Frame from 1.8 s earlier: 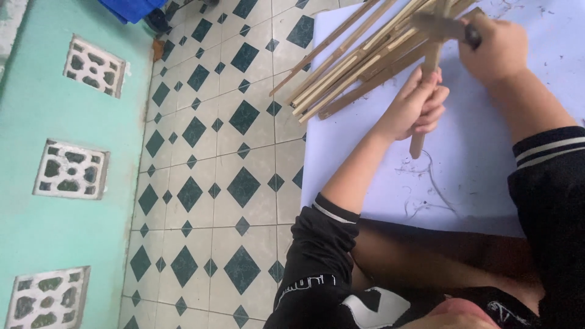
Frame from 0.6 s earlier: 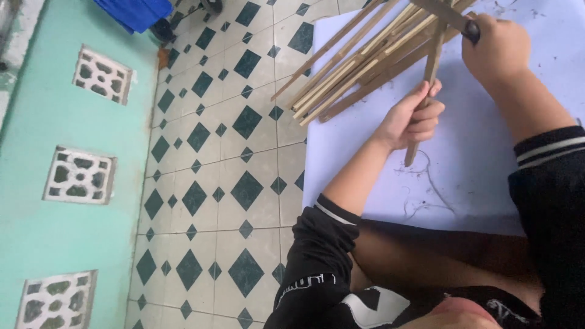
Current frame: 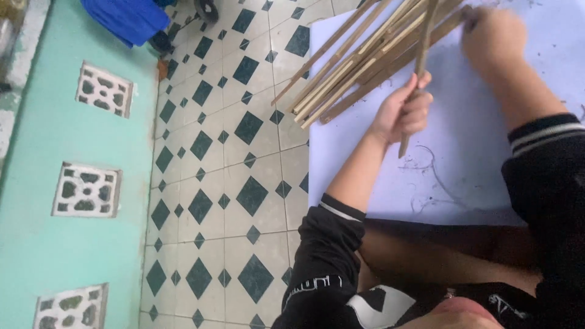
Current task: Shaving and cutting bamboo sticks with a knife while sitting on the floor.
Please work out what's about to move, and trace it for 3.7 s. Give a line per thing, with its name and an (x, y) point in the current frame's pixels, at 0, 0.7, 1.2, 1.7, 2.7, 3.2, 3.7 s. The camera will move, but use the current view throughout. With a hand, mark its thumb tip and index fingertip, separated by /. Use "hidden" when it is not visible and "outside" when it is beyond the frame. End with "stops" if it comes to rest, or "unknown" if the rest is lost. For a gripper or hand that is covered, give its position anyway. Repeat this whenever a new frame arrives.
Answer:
flat bamboo stick: (421, 60) (425, 64) (414, 63) (419, 69) (434, 72) (427, 61) (434, 68)
black-handled knife: (470, 18) (446, 31) (430, 39) (485, 16) (489, 16) (491, 16) (499, 12)
left hand: (417, 77)/(421, 90) (420, 81)/(422, 94) (410, 75)/(413, 89) (410, 76)/(416, 91) (427, 82)/(434, 94) (423, 70)/(430, 87) (425, 77)/(435, 98)

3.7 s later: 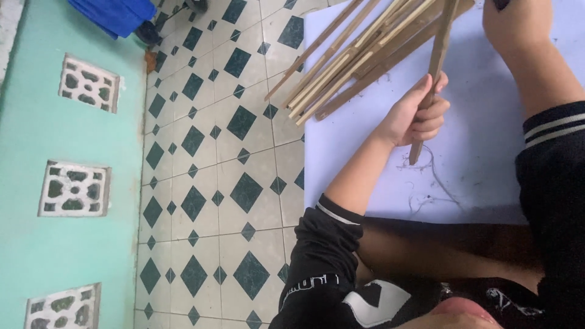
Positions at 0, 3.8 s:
flat bamboo stick: (437, 64) (388, 53)
black-handled knife: (501, 4) (401, 40)
left hand: (427, 74)/(437, 96) (388, 57)/(398, 64)
right hand: outside/(504, 8) (422, 44)/(422, 34)

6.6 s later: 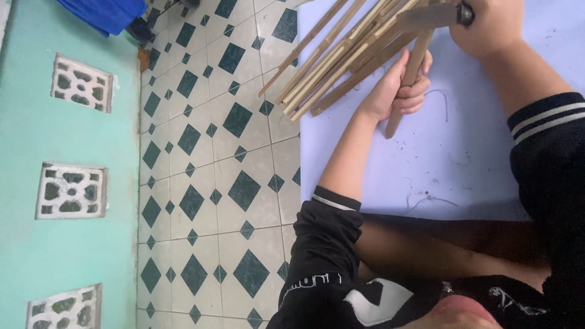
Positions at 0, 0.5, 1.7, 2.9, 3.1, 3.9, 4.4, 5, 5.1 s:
flat bamboo stick: (420, 48) (423, 47) (420, 46) (420, 46) (418, 44) (416, 32) (409, 27) (395, 23) (398, 24)
black-handled knife: hidden (442, 15) (444, 21) outside outside outside outside outside outside
left hand: (409, 48)/(424, 76) (412, 48)/(422, 77) (409, 49)/(414, 83) (409, 50)/(410, 83) (408, 47)/(410, 81) (403, 45)/(411, 76) (400, 46)/(417, 64) (390, 44)/(410, 52) (393, 44)/(412, 51)

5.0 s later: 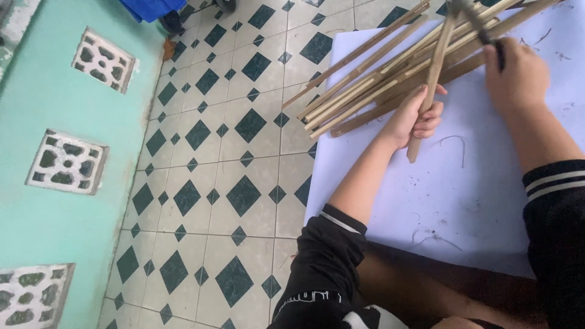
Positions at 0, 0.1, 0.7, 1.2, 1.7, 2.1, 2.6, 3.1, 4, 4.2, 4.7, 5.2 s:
black-handled knife: (479, 27) (472, 34) (471, 32) (486, 15) (452, 43) (481, 20) (453, 42) (466, 37) (454, 42) (477, 26) (448, 50) (476, 28)
right hand: (486, 51)/(495, 51) (480, 54)/(486, 49) (483, 53)/(489, 53) (493, 45)/(500, 47) (478, 55)/(485, 54) (491, 46)/(499, 50) (476, 56)/(486, 56) (481, 54)/(489, 53) (471, 58)/(488, 62) (487, 49)/(501, 57) (471, 63)/(484, 65) (487, 59)/(500, 64)

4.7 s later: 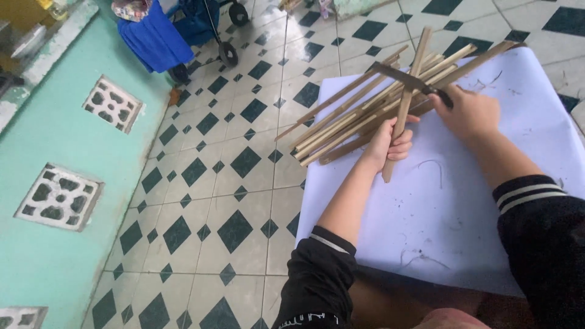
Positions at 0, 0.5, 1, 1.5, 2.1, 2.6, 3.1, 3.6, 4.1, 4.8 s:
flat bamboo stick: (406, 101) (415, 95) stops
black-handled knife: (416, 84) (436, 67) (428, 82) (435, 68) (444, 64) (418, 93) (435, 69) (428, 85) (434, 71) (422, 88)
right hand: (435, 93)/(448, 96) (449, 91)/(460, 95) (454, 95)/(461, 98) (449, 92)/(459, 90) (454, 91)/(463, 88) (450, 99)/(450, 94) (449, 92)/(461, 98) (450, 95)/(455, 97) (444, 92)/(456, 98) (442, 99)/(451, 103)

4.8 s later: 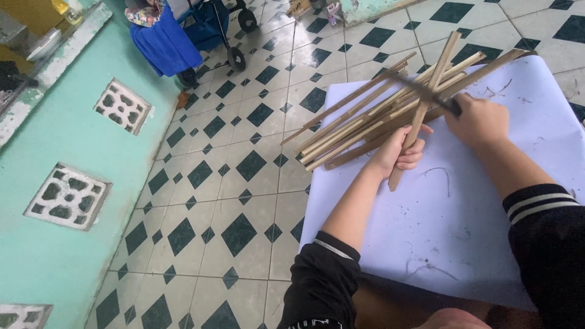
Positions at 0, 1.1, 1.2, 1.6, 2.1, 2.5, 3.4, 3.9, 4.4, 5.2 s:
flat bamboo stick: (422, 107) (420, 110) (421, 108) (421, 108) (421, 108) (422, 108) (420, 110) (421, 120) (427, 121) (431, 119)
black-handled knife: (430, 96) (428, 98) (446, 80) (436, 85) (433, 94) (445, 79) (429, 86) (436, 111) stops
left hand: (413, 126)/(431, 134) (413, 127)/(430, 134) (413, 126)/(430, 134) (413, 126)/(430, 134) (413, 128)/(430, 135) (413, 126)/(431, 134) (413, 125)/(432, 125) (411, 137)/(432, 137) (414, 140)/(435, 140) (420, 124)/(413, 148)
right hand: (450, 108)/(460, 112) (456, 112)/(463, 109) (461, 105)/(471, 107) (451, 102)/(465, 97) (456, 102)/(465, 100) (461, 103)/(471, 102) (438, 114)/(455, 98) (453, 132)/(454, 114) (457, 129)/(461, 114) (452, 129)/(458, 115)

